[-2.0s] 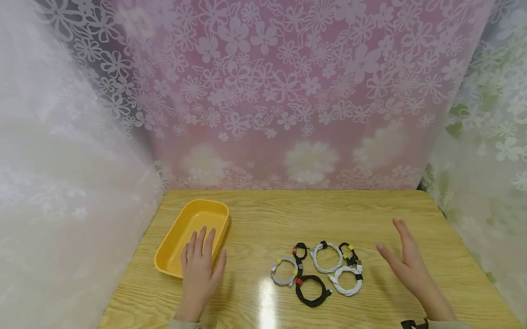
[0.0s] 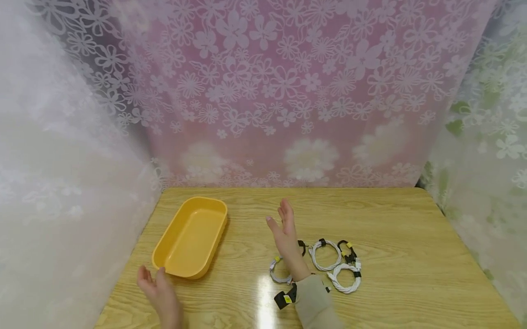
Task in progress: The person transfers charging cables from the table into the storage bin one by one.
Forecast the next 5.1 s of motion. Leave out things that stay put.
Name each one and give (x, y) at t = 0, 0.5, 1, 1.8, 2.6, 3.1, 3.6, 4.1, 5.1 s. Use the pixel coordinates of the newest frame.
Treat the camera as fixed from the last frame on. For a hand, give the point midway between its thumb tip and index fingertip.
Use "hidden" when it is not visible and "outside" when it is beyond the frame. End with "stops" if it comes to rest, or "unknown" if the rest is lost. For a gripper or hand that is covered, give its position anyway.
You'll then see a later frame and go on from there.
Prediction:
yellow plastic bin: (191, 237) (191, 237) (191, 237) (191, 238) (194, 239) (200, 236) (208, 234) (217, 229) (238, 223)
left hand: (155, 267) (149, 263) (153, 260) (162, 260) (166, 259) (172, 257) (181, 251) (191, 244) (209, 232)
right hand: (281, 207) (248, 218) (231, 228) (228, 228) unknown

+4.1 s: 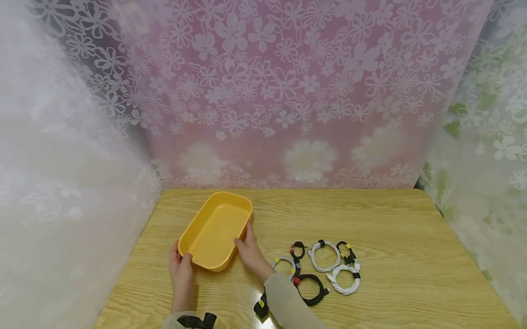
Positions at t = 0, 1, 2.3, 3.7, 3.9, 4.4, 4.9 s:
yellow plastic bin: (216, 230) (237, 224) (244, 223) (266, 217) (270, 216) (278, 215) (283, 214)
left hand: (190, 245) (208, 233) (215, 226) (238, 209) (241, 206) (251, 202) (256, 198)
right hand: (249, 227) (268, 225) (285, 201) (309, 207) (312, 208) (321, 212) (327, 214)

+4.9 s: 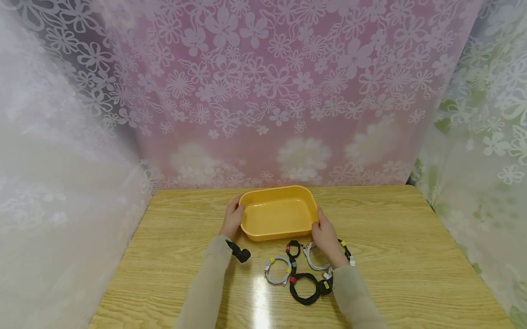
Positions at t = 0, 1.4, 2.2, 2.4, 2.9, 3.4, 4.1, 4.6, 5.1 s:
left hand: (250, 198) (251, 194) (246, 199) (247, 203) (247, 207) stops
right hand: (322, 212) (324, 214) (333, 214) (334, 219) (335, 237) (334, 244) (330, 243) stops

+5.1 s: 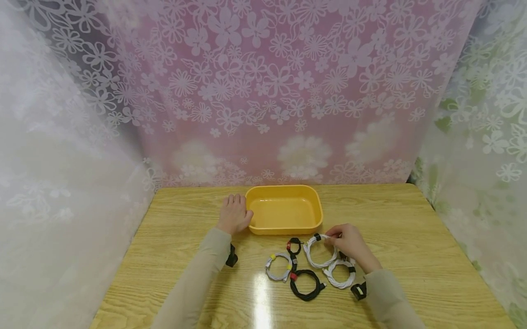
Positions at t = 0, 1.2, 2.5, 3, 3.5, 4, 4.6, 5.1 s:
thin white coiled cable with black tie: (321, 250) (297, 220) (265, 206) stops
right hand: (330, 238) (311, 211) (281, 203) (280, 206) (281, 206) (281, 206) (279, 202) (279, 194)

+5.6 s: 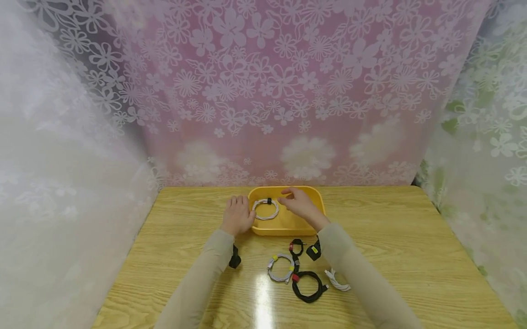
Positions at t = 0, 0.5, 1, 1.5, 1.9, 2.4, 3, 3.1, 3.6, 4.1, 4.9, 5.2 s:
right hand: (284, 195) (295, 202) (320, 214) (338, 224) (347, 234) (358, 252) (358, 267) stops

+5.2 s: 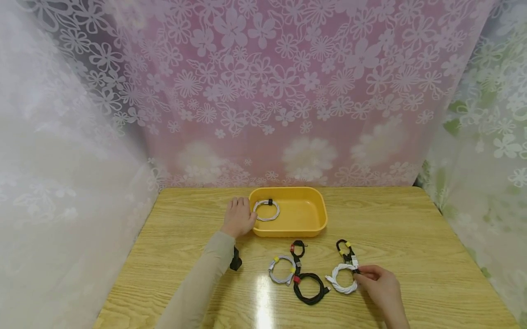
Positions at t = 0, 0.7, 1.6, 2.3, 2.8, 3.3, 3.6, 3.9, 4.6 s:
thick twisted white coiled cable: (344, 278) (344, 278) (341, 274) (337, 266) (331, 255) (325, 243) (320, 237) (317, 231) (304, 218)
right hand: (361, 272) (361, 272) (358, 266) (354, 257) (349, 247) (343, 236) (338, 228) (335, 223) (320, 211)

